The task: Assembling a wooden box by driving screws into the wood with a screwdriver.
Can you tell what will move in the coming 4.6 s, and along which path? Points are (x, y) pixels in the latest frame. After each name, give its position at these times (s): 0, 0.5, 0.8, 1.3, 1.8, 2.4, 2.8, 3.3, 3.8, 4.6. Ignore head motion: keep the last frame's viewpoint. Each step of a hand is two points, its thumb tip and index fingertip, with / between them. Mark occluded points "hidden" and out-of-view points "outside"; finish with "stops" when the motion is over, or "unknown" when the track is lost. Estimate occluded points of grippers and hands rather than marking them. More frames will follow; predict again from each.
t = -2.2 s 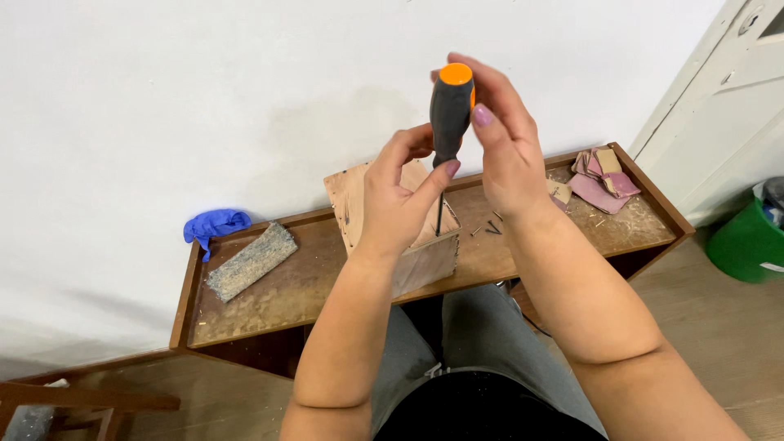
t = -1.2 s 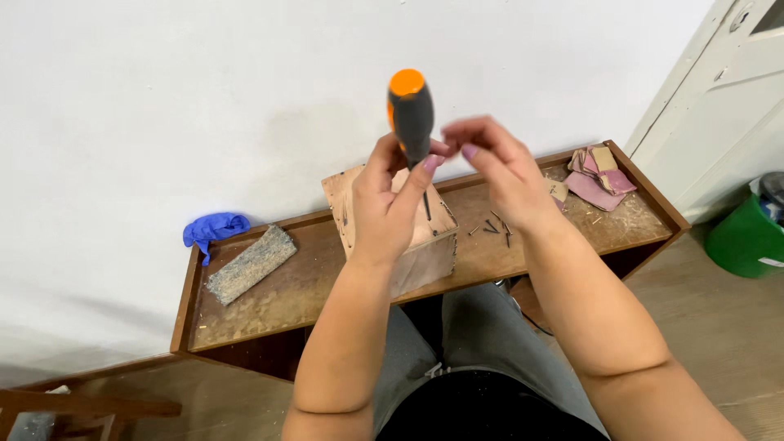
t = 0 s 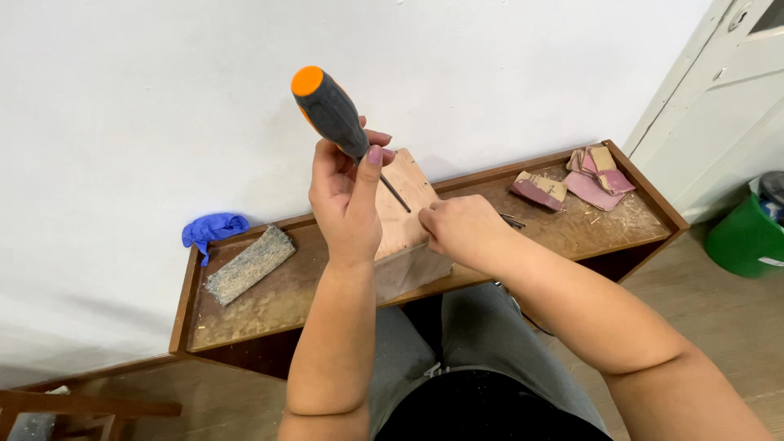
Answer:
grey and orange screwdriver: (343, 129) (341, 129) (337, 130) (330, 122) (297, 69) (301, 74) (305, 70) (308, 74) (289, 54) (288, 73)
left hand: (371, 150)/(360, 125) (369, 152)/(358, 128) (368, 151)/(357, 128) (363, 142)/(352, 117) (323, 87)/(306, 72) (318, 84)/(308, 78) (323, 82)/(310, 75) (331, 87)/(309, 81) (313, 96)/(306, 100) (312, 104)/(308, 110)
right hand: (435, 232)/(442, 232) (428, 232)/(436, 230) (429, 226)/(432, 224) (510, 225)/(512, 220) (429, 177)/(431, 166) (339, 165)/(341, 162) (337, 161)/(338, 161) (342, 160)/(337, 159) (256, 29)/(266, 27) (265, 18)/(261, 36)

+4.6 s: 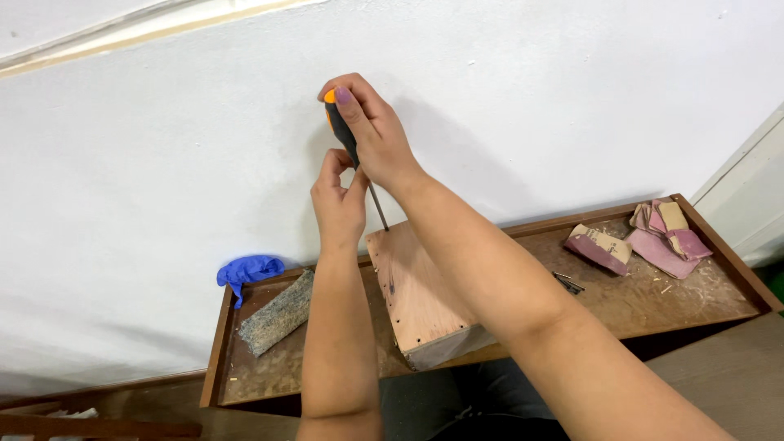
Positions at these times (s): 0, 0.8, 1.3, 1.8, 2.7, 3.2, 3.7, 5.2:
left hand: (366, 164)/(360, 169) (365, 153)/(366, 146) (364, 155)/(351, 153) (365, 154)/(346, 161) (365, 156)/(359, 142) stops
right hand: (333, 94)/(324, 107) (345, 104)/(317, 104) (328, 126)/(322, 102) (328, 129)/(342, 98) (364, 99)/(337, 80) (357, 108)/(336, 86) (333, 122)/(343, 88) (348, 106)/(324, 94)

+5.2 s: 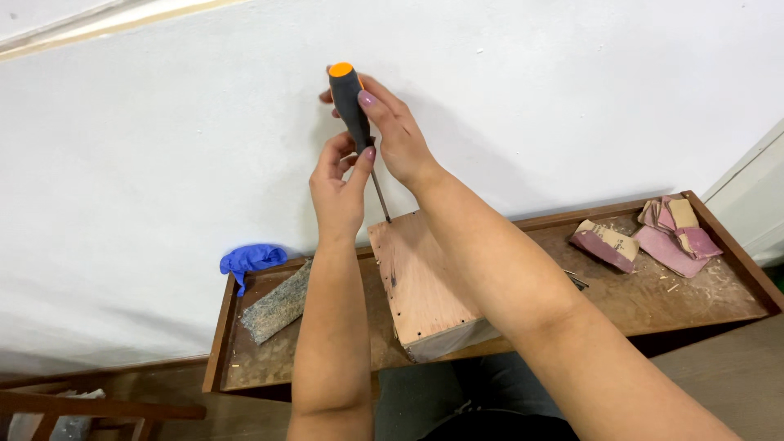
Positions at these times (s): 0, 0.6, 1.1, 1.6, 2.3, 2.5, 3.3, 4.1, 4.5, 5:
grey and orange screwdriver: (355, 123) (351, 125) (347, 124) (323, 131) (375, 123) (375, 123) (372, 121) (397, 121) stops
small dark screw: (390, 220) (390, 222) (389, 219) (412, 181) hidden hidden hidden hidden hidden hidden
left hand: (367, 149)/(363, 135) (371, 146)/(365, 137) (371, 145)/(359, 139) (366, 139)/(350, 130) (397, 143)/(388, 137) (398, 141)/(387, 136) (395, 139)/(379, 134) (402, 156)/(397, 152) (400, 166)/(392, 142) (403, 167)/(395, 138)
right hand: (356, 95)/(331, 82) (369, 102)/(341, 110) (386, 229)/(392, 221) (414, 189)/(412, 184) (532, 259)/(530, 255) (532, 258)/(529, 253) (516, 232)/(518, 226) (368, 73)/(371, 48) (364, 65)/(366, 83) (363, 77)/(347, 73)

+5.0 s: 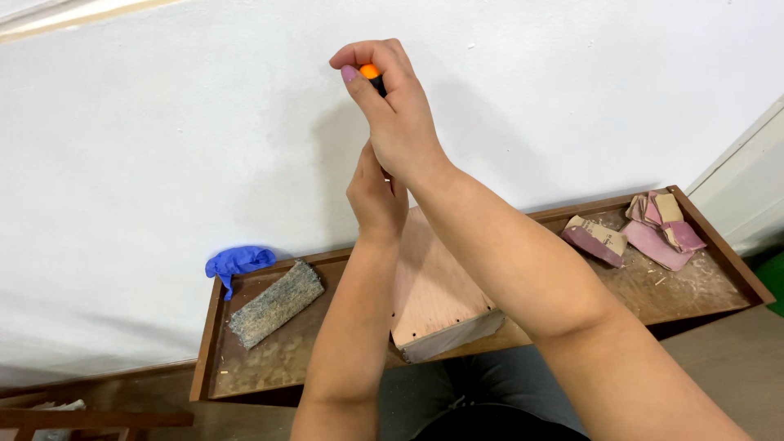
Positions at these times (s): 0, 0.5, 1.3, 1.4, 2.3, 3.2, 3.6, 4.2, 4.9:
grey and orange screwdriver: (381, 118) (382, 119) (371, 121) (371, 119) (377, 115) (366, 116) stops
left hand: (393, 164)/(385, 135) (390, 160)/(385, 134) (381, 153)/(379, 133) (380, 149)/(380, 133) (384, 148)/(381, 125) (379, 140)/(381, 128) (376, 146)/(368, 136) stops
right hand: (351, 72)/(334, 68) (354, 70)/(338, 69) (331, 53)/(355, 73) (333, 47)/(352, 70) (365, 45)/(359, 72) (363, 82)/(341, 68) (353, 87)/(334, 73) (359, 86)/(345, 72) (361, 89)/(342, 67)

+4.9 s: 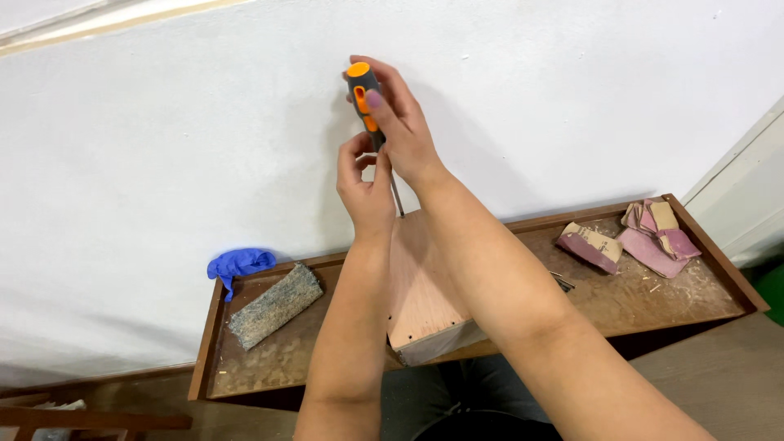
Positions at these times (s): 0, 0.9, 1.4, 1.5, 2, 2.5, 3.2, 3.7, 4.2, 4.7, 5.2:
grey and orange screwdriver: (372, 120) (373, 118) (366, 122) (366, 120) (367, 121) (372, 116) (349, 130) (326, 134) (317, 144) (336, 141) (342, 140)
left hand: (380, 147)/(374, 136) (386, 151)/(373, 138) (375, 150)/(375, 134) (373, 147)/(377, 132) (379, 150)/(370, 133) (377, 153)/(369, 137) (369, 152)/(366, 135) (354, 152)/(342, 136) (345, 157)/(332, 142) (354, 156)/(349, 145) (360, 157)/(351, 145)
right hand: (368, 94)/(350, 73) (353, 106)/(367, 80) (359, 101)/(356, 84) (366, 95)/(344, 81) (356, 106)/(355, 83) (357, 105)/(364, 82) (381, 96)/(358, 100) (397, 216)/(400, 213) (401, 222)/(393, 220) (403, 215)/(402, 216) (399, 215)/(402, 210)

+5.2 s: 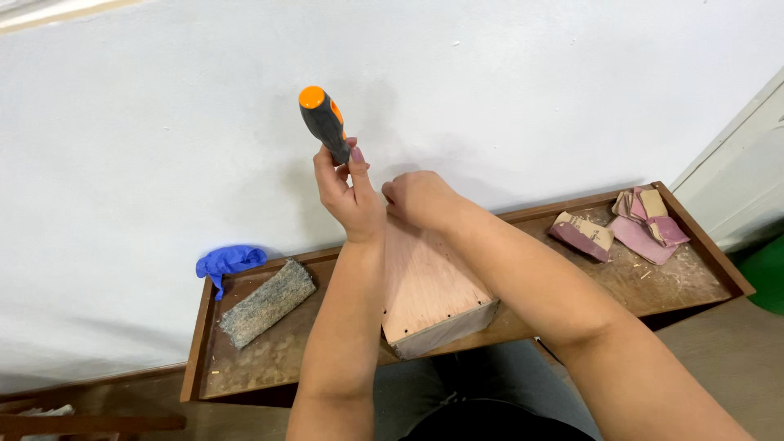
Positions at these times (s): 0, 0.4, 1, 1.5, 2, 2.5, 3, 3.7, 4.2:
grey and orange screwdriver: (331, 134) (330, 134) (331, 134) (335, 130) (396, 89) (412, 89) (447, 94) (412, 102) (442, 97)
left hand: (350, 151)/(340, 138) (351, 151)/(341, 138) (351, 150)/(342, 138) (355, 147)/(350, 130) (403, 113)/(413, 105) (422, 113)/(431, 106) (452, 119)/(453, 107) (430, 138)/(431, 130) (447, 132)/(435, 120)
right hand: (391, 209)/(394, 204) (397, 210)/(393, 213) (397, 209)/(396, 211) (494, 198)/(495, 191) (522, 236)/(527, 230) (438, 190)/(436, 180) (442, 185)/(435, 179) (385, 47)/(395, 59) (407, 55)/(432, 39)

